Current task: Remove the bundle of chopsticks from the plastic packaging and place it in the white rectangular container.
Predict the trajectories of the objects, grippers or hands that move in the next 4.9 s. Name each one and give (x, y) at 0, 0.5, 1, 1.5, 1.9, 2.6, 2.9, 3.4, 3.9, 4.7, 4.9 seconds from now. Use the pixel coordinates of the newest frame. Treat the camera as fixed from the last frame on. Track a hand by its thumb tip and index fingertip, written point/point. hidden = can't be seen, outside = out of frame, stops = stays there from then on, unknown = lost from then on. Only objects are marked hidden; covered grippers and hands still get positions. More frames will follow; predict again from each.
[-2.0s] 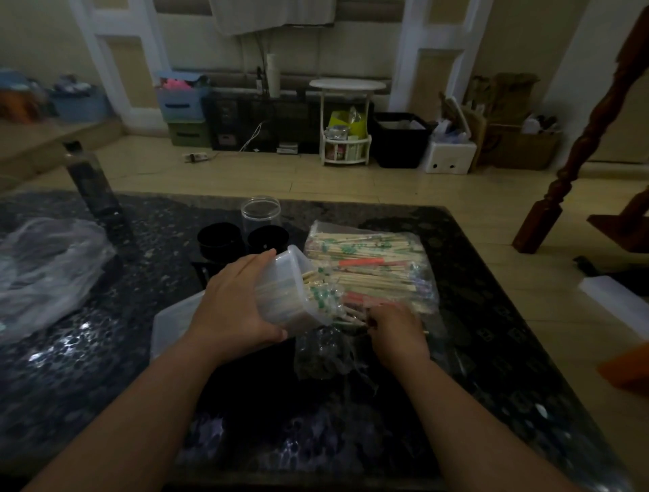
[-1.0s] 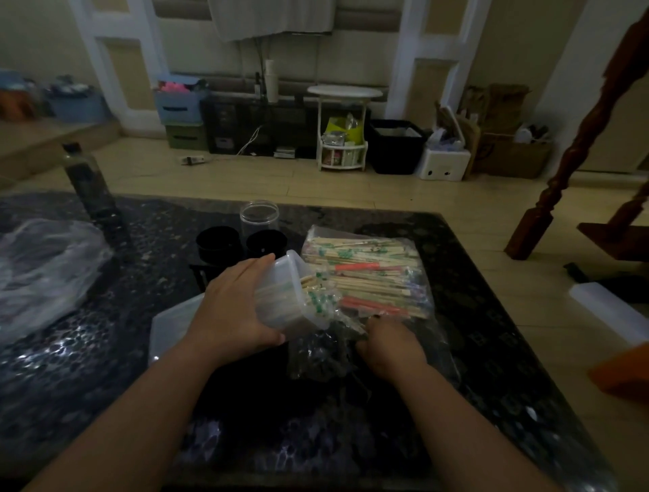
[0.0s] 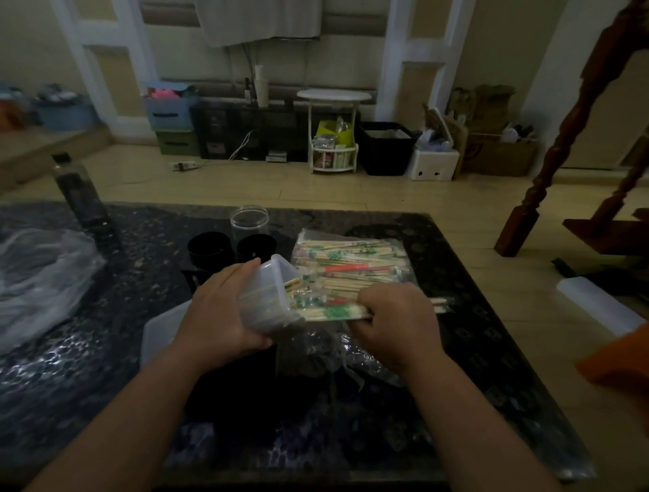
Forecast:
bunch of green-printed wrapped chopsticks: (371, 310) (379, 292) (376, 271) (334, 288) (316, 293) hidden hidden hidden hidden hidden hidden
left hand: (276, 347)/(257, 260) (277, 347)/(264, 262) (278, 349)/(267, 261) (279, 351)/(268, 265) (276, 353)/(269, 266) (277, 351)/(266, 264) (277, 344)/(262, 260) (278, 328)/(251, 247) (282, 321)/(255, 243) (283, 324)/(261, 244) (279, 327)/(255, 245)
right hand: (347, 304)/(363, 313) (345, 269)/(341, 274) (358, 252)/(342, 272) (327, 279)/(329, 276) (344, 274)/(347, 272) (345, 285)/(332, 281) (356, 321)/(361, 324) (354, 333)/(378, 349) (352, 333)/(355, 334) (347, 336)/(350, 330) (341, 339)/(344, 326)

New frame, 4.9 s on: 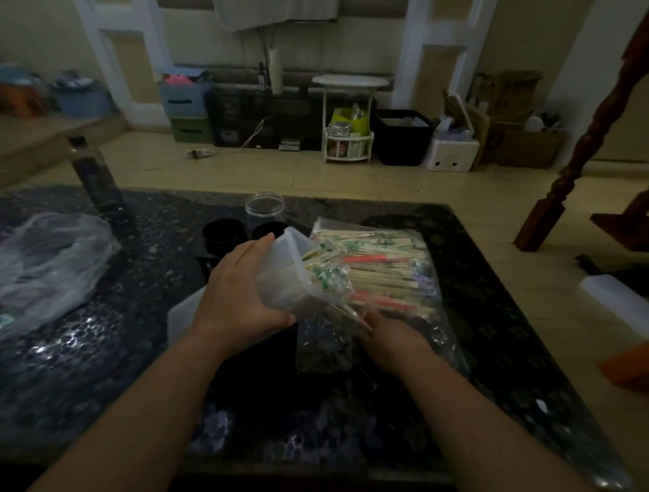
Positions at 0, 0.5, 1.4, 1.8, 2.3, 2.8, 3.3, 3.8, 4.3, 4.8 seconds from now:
translucent white rectangular container: (268, 286) (271, 300) (272, 297) (276, 300) (278, 303) (279, 302) (280, 303) (275, 298) (274, 296) (275, 291)
bunch of red and green wrapped chopsticks: (380, 329) (402, 345) (398, 267) (417, 266) (386, 266) (354, 278) (330, 287) hidden hidden hidden
bunch of red and green wrapped chopsticks: hidden hidden hidden hidden hidden hidden (401, 307) (401, 307) (401, 307) (382, 300)
left hand: (297, 318)/(272, 232) (298, 338)/(279, 245) (297, 339)/(281, 248) (301, 342)/(287, 249) (305, 342)/(292, 252) (300, 344)/(292, 252) (304, 341)/(294, 251) (300, 339)/(284, 247) (302, 336)/(283, 246) (299, 325)/(283, 239)
right hand: (358, 332)/(361, 318) (365, 350)/(374, 344) (384, 270)/(395, 259) (390, 241)/(381, 251) (346, 266)/(351, 256) (389, 251)/(391, 247) (343, 279)/(326, 275) (384, 336)/(391, 335) (372, 316)/(387, 309) (370, 315)/(371, 301)

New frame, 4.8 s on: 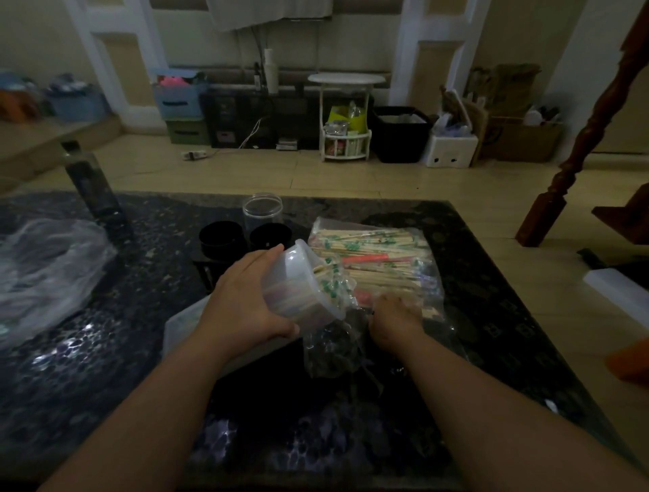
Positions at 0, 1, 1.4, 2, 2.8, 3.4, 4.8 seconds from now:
translucent white rectangular container: (274, 295) (270, 301) (271, 305) (274, 308) (277, 309) (279, 311) (272, 290)
bunch of red and green wrapped chopsticks: (385, 303) (445, 369) (512, 316) (469, 275) (380, 299) (361, 303) hidden
left hand: (299, 330)/(282, 242) (299, 340)/(280, 246) (300, 348)/(281, 250) (300, 353)/(288, 253) (301, 354)/(290, 254) (305, 355)/(293, 256) (302, 327)/(279, 238)
right hand: (372, 316)/(373, 302) (366, 348)/(382, 349) (383, 276)/(398, 296) (422, 239)/(404, 256) (361, 276)/(370, 267) (350, 288)/(338, 280) (372, 312)/(377, 299)

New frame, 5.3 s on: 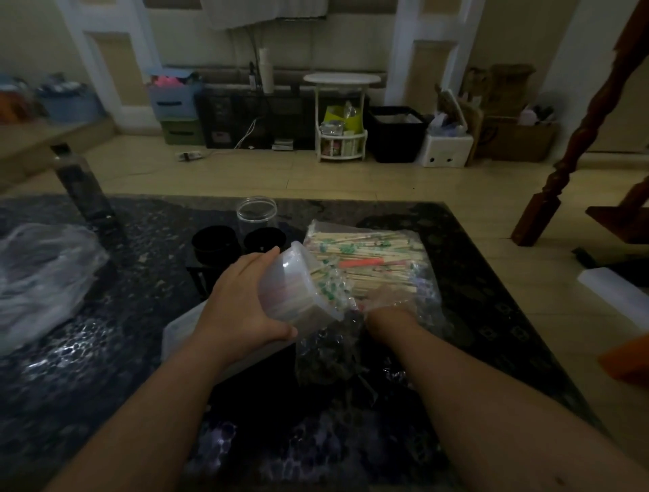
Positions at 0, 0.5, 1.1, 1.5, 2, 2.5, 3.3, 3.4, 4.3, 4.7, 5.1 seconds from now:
translucent white rectangular container: (270, 298) (268, 301) (268, 305) (268, 315) (260, 312) (253, 310) (252, 307) (253, 307) (258, 313) (262, 317) (265, 320)
bunch of wrapped wooden chopsticks: hidden (382, 309) (382, 327) (395, 349) (442, 362) (446, 359) (440, 362) (442, 362) (406, 278) (422, 268) (365, 277)
left hand: (298, 335)/(278, 245) (295, 336)/(274, 246) (298, 343)/(277, 250) (295, 357)/(269, 256) (290, 349)/(267, 251) (284, 342)/(252, 247) (280, 336)/(250, 246) (281, 336)/(251, 246) (288, 354)/(270, 252) (286, 351)/(274, 256) (292, 361)/(280, 259)
right hand: (357, 321)/(363, 311) (362, 324)/(351, 306) (367, 340)/(365, 315) (361, 349)/(362, 344) (367, 355)/(373, 361) (370, 339)/(368, 356) (365, 347)/(363, 360) (371, 351)/(352, 345) (381, 253)/(374, 262) (417, 224)/(391, 259) (352, 259)/(344, 264)

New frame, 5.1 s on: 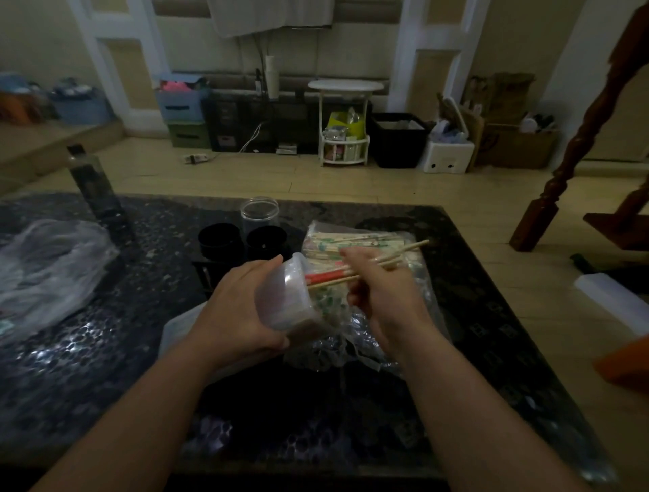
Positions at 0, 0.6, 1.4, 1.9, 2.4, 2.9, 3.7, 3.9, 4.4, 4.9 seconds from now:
translucent white rectangular container: (265, 307) (271, 308) (262, 301) (264, 294) (265, 291) (262, 286) (263, 291) (264, 294) (261, 303) (273, 303)
bunch of wrapped wooden chopsticks: (357, 269) (325, 283) hidden hidden hidden hidden hidden hidden hidden hidden
bunch of wrapped wooden chopsticks: hidden hidden hidden hidden hidden hidden (371, 313) (373, 323) (388, 336) (413, 346)
left hand: (289, 345)/(280, 253) (289, 345)/(285, 255) (289, 337)/(274, 247) (291, 328)/(270, 243) (292, 321)/(271, 239) (288, 315)/(269, 236) (291, 321)/(272, 239) (291, 324)/(273, 241) (288, 336)/(267, 247) (291, 330)/(264, 237)
right hand: (345, 252)/(338, 257) (344, 267)/(333, 270) (368, 280)/(359, 285) (393, 357)/(400, 351) (355, 330)/(357, 322) (359, 302)/(362, 302) (357, 328)/(365, 312) (362, 328)/(365, 304) (374, 344)/(373, 330) (390, 351)/(384, 348)

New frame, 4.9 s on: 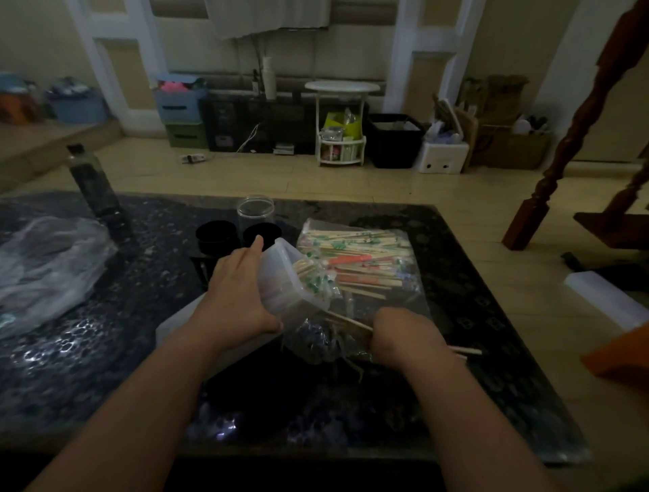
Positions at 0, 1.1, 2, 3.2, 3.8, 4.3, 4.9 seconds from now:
translucent white rectangular container: (268, 294) (249, 291) (249, 293) (263, 301) (267, 302) (267, 302) (260, 290)
bunch of wrapped wooden chopsticks: (401, 336) (396, 313) (373, 277) (348, 265) (319, 283) (310, 285) hidden
left hand: (285, 320)/(259, 232) (265, 318)/(245, 234) (264, 322)/(253, 236) (278, 338)/(279, 250) (279, 341)/(283, 253) (279, 340)/(283, 251) (277, 319)/(265, 235)
right hand: (379, 341)/(374, 338) (354, 313)/(385, 316) (344, 270)/(356, 277) (313, 261)/(311, 256) (333, 258)/(321, 258) (323, 263)/(311, 258) (358, 302)/(351, 309)

